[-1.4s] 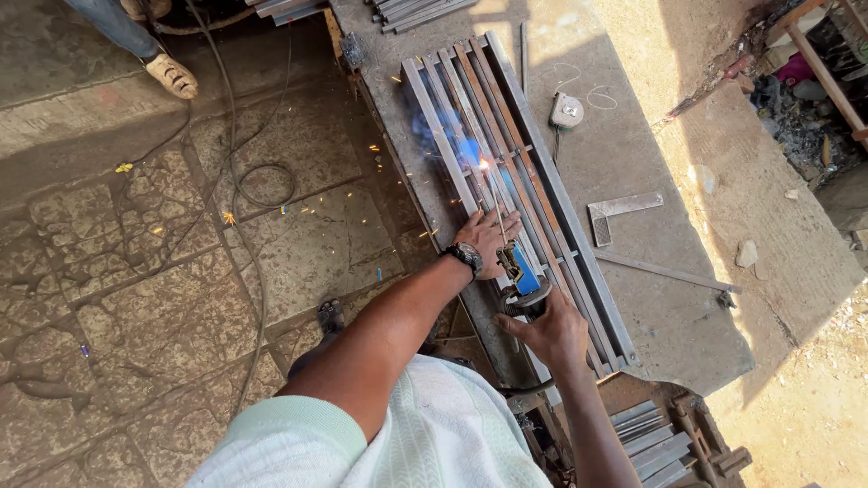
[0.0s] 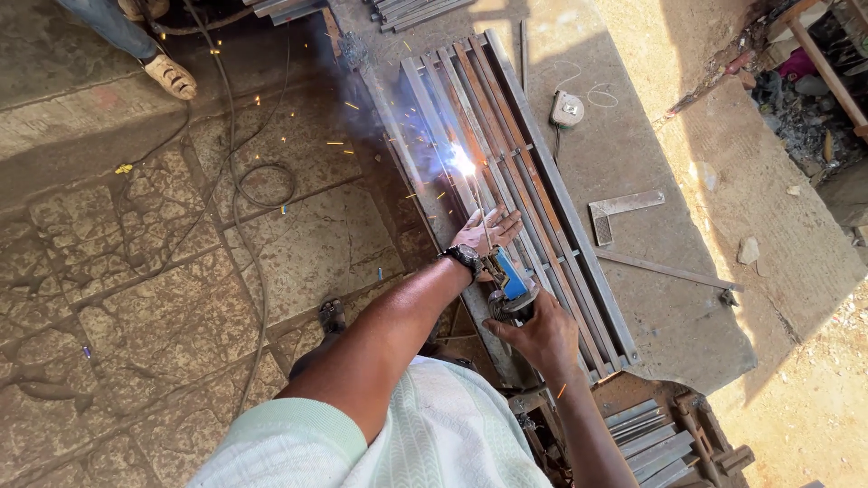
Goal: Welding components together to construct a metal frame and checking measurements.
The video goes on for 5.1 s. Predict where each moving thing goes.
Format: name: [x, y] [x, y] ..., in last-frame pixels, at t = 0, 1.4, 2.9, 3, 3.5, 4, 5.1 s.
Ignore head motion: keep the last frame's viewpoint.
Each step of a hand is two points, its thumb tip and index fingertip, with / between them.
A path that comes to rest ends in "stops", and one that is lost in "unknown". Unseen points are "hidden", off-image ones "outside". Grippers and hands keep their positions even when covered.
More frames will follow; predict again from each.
welding electrode holder: [510, 289] [507, 291] outside outside [784, 364] [803, 366] [803, 366]
welded slatted metal grate: [513, 210] [513, 210] [513, 210] [513, 210] [506, 243] [511, 223] [544, 249]
left hand: [515, 266]/[521, 222] [512, 269]/[518, 223] [527, 268]/[543, 229] [531, 268]/[547, 231] [608, 227]/[627, 219] [603, 225]/[605, 224] [606, 239]/[600, 229]
right hand: [485, 327]/[525, 301] [483, 330]/[527, 312] outside [849, 482]/outside [756, 361]/[796, 375] [591, 378]/[572, 374] [631, 395]/[622, 391]

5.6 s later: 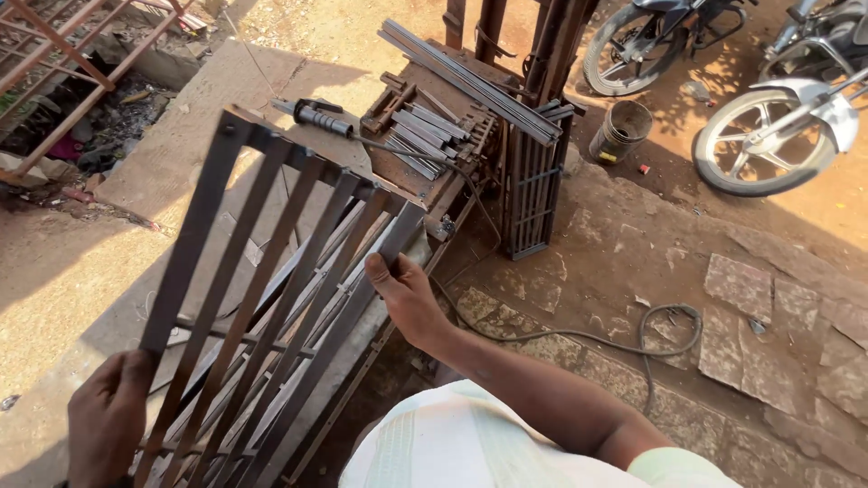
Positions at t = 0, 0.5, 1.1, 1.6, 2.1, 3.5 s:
welded slatted metal grate: [264, 319] [235, 330] [566, 286] [693, 256] [642, 210] [552, 190]
left hand: [140, 354]/[153, 361] outside/[174, 477] [537, 298]/[547, 288] [513, 345]/[503, 348] [485, 416]/[467, 422] [506, 457]/[491, 466]
right hand: [373, 260]/[377, 285] [397, 392]/[391, 356] [735, 447]/[745, 414] [696, 269]/[706, 270] [647, 235]/[654, 240] [554, 241]/[556, 242]

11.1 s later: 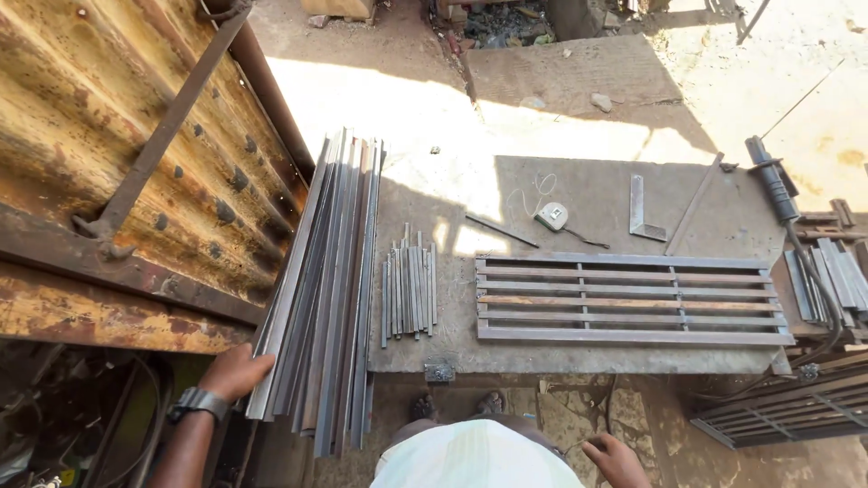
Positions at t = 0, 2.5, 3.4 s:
long steel angle bar: hidden [526, 281] [603, 237]
long steel angle bar: [287, 285] [514, 294] [605, 248]
right hand: [585, 449]/[592, 446] [528, 260]/[516, 271] [637, 239]/[627, 249]

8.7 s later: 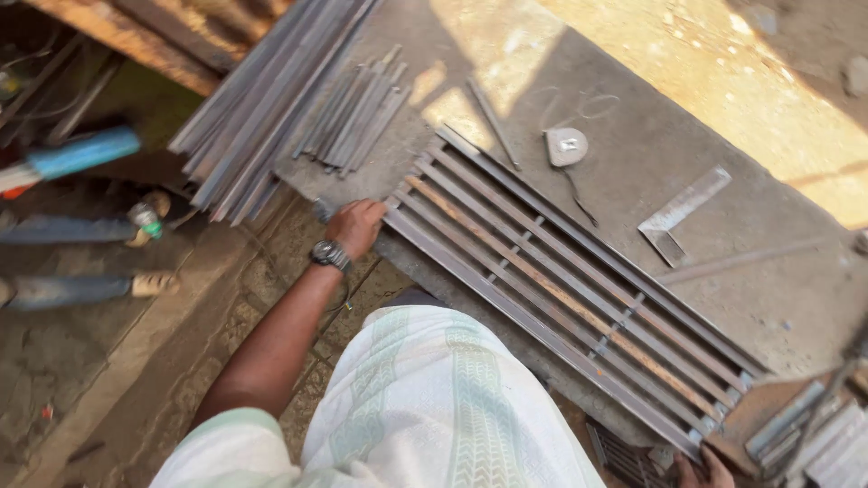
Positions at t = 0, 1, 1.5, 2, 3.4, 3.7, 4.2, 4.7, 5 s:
long steel angle bar: [540, 332] [671, 327] [785, 390] outside stops
short steel angle piece: hidden hidden hidden [867, 416] [823, 374] [809, 366] [793, 347] [783, 351] [763, 363]

